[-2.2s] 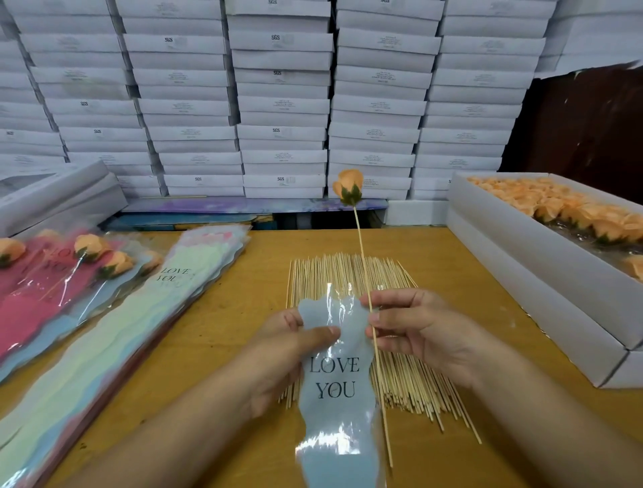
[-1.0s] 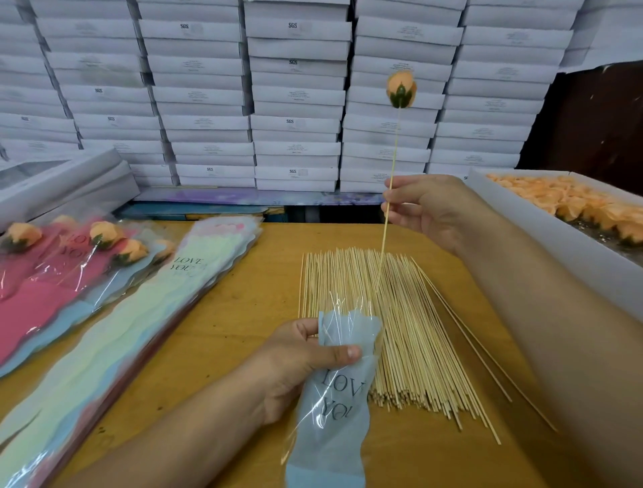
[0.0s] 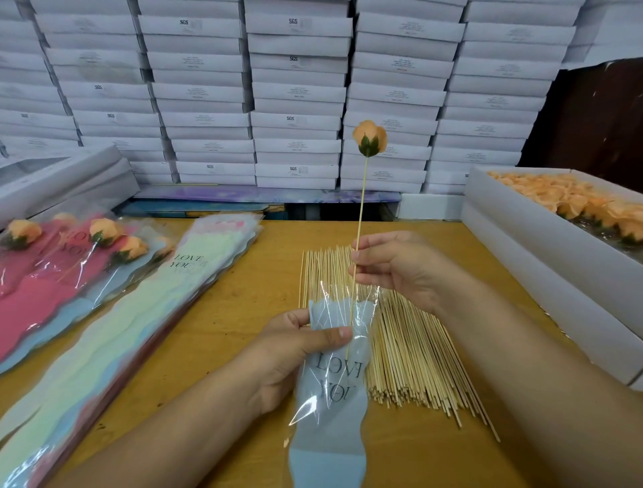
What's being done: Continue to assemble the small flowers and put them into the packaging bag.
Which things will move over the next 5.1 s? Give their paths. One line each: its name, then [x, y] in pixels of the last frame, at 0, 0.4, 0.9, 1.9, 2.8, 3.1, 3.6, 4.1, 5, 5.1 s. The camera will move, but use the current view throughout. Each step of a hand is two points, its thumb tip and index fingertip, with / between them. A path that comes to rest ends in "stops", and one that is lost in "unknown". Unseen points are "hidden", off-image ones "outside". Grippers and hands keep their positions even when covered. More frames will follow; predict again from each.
orange rose on a wooden stem: [370, 139] [375, 146] [369, 151] [364, 193] [341, 232] [347, 236] [346, 251] [337, 279] [330, 296] [327, 300]
blue LOVE YOU packaging sleeve: [330, 431] [330, 426] [337, 437] [338, 438] [336, 436] [334, 438] [332, 439] [323, 432] [311, 435] [310, 434]
left hand: [352, 343]/[346, 327] [353, 336]/[348, 320] [362, 352]/[358, 331] [366, 344]/[359, 330] [354, 337]/[353, 327] [363, 343]/[352, 330] [357, 343]/[356, 327] [346, 330]/[348, 320] [328, 298]/[335, 302] [325, 294]/[327, 297]
right hand: [350, 263]/[350, 251] [345, 268]/[347, 255] [359, 213]/[359, 214] [355, 216]/[355, 224] [347, 247]/[348, 254] [350, 216]/[353, 213] [347, 233]/[342, 232] [336, 256]/[333, 259] [331, 252]/[327, 287] [330, 251]/[328, 289]

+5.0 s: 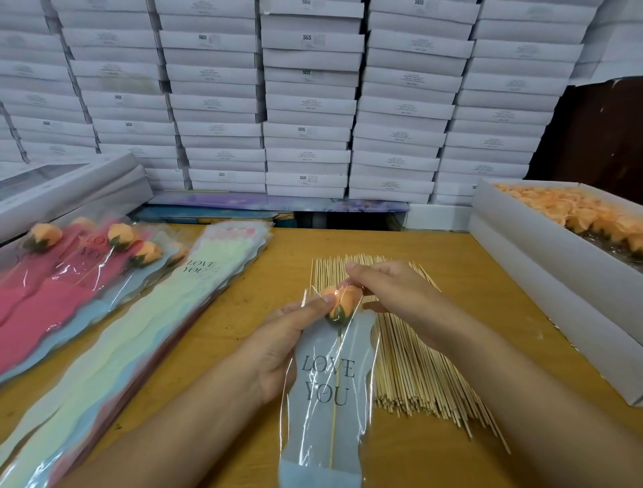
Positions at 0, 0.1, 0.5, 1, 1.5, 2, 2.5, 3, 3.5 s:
orange rose on a wooden stem: [342, 304] [339, 308] [332, 325] [330, 339] [330, 330] [362, 302] [363, 291] [383, 258] [385, 240]
blue LOVE YOU packaging sleeve: [323, 441] [322, 440] [306, 435] [298, 440] [325, 434] [335, 408] [343, 394] [349, 370] [358, 357]
left hand: [341, 306]/[347, 310] [337, 302]/[339, 305] [332, 302]/[324, 295] [330, 303]/[329, 297] [324, 293]/[323, 285] [371, 349]/[362, 338] [370, 351]/[364, 332] [373, 357]/[371, 350] [376, 351]/[379, 350]
right hand: [344, 261]/[339, 295] [343, 260]/[339, 297] [332, 266]/[330, 305] [317, 288]/[326, 322] [327, 306]/[327, 317] [361, 280]/[364, 292] [352, 294]/[352, 294] [379, 269]/[372, 272] [370, 296]/[367, 290]

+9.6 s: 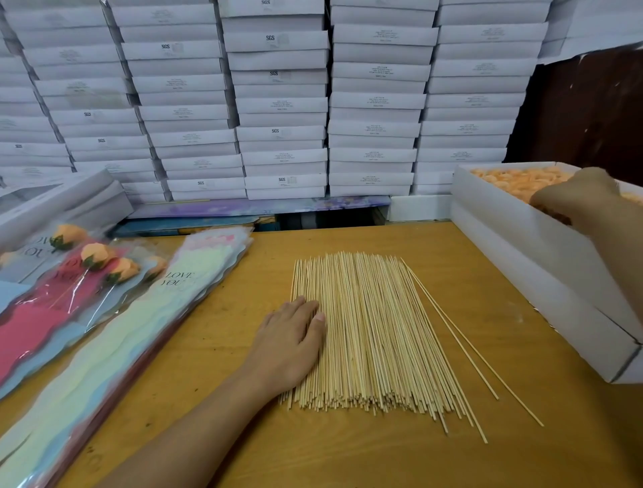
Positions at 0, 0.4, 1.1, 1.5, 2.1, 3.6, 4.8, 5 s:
orange rose head: hidden hidden [353, 274] [329, 301] [308, 289] [307, 289] [262, 268] [262, 267]
thin bamboo stick: [472, 345] [472, 345] [472, 345] [472, 345] [469, 345] [460, 333] [388, 317] [390, 318]
left hand: [319, 313]/[316, 297] [319, 314]/[316, 297] [331, 310]/[321, 285] [339, 320]/[339, 302] [313, 300]/[313, 291] [313, 299]/[313, 291] [265, 273]/[276, 272] [266, 274]/[276, 273]
right hand: [541, 209]/[553, 205] [552, 195]/[568, 192] [355, 269]/[355, 272] [333, 305]/[335, 304] [441, 309]/[452, 316] [418, 321]/[431, 337] [379, 314]/[384, 332] [381, 313]/[381, 328]

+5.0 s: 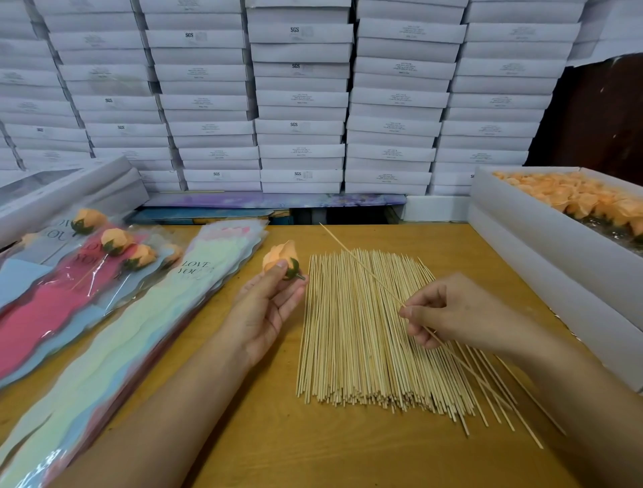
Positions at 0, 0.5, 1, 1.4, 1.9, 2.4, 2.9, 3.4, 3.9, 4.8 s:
orange rose head: [281, 260] [268, 254] [269, 254] [269, 254] [271, 256] [271, 256] [273, 259] [272, 260] [273, 259] [285, 257]
thin bamboo stick: [414, 317] [410, 324] [414, 326] [414, 326] [412, 322] [414, 307] [417, 310] [419, 306] [417, 311] [416, 374]
left hand: [286, 267]/[295, 266] [271, 259]/[281, 259] [272, 259]/[282, 260] [272, 261]/[282, 261] [275, 262]/[286, 262] [276, 264]/[288, 264] [279, 266]/[288, 266] [279, 266]/[289, 266] [280, 265]/[290, 266] [286, 260]/[298, 263]
right hand: [402, 312]/[401, 326] [407, 322]/[392, 323] [409, 323]/[395, 323] [409, 324]/[395, 323] [398, 317]/[389, 315] [395, 301]/[399, 313] [399, 299]/[399, 319] [389, 300]/[398, 309] [392, 301]/[398, 312] [384, 357]/[385, 364]

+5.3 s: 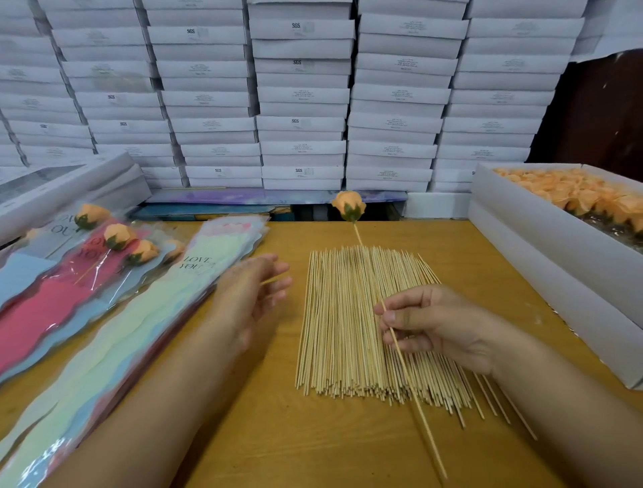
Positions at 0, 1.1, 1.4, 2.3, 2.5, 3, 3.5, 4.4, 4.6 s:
orange rose head: [349, 205] [376, 185] [376, 185] [379, 183] [388, 177] [356, 192] [364, 190] [404, 96] [407, 83]
thin bamboo stick: [396, 343] [398, 325] [397, 324] [397, 326] [398, 320] [394, 336] [391, 336] [396, 202] [394, 190]
pale green LOVE YOU packaging sleeve: [134, 323] [149, 318] [150, 316] [295, 349] [328, 375] [348, 388] [341, 395] [324, 414] [322, 417]
left hand: [273, 261]/[278, 256] [176, 281]/[154, 265] [175, 280]/[160, 253] [307, 311]/[304, 286] [332, 345]/[329, 314] [349, 298]/[352, 299] [354, 311]/[348, 303] [353, 333]/[346, 314] [353, 336]/[346, 317]
right hand: [385, 327]/[373, 319] [392, 316]/[381, 303] [392, 315]/[381, 304] [390, 311]/[378, 300] [393, 305]/[381, 293] [383, 321]/[372, 312] [382, 318]/[371, 308] [391, 198]/[388, 191] [389, 184]/[388, 177]

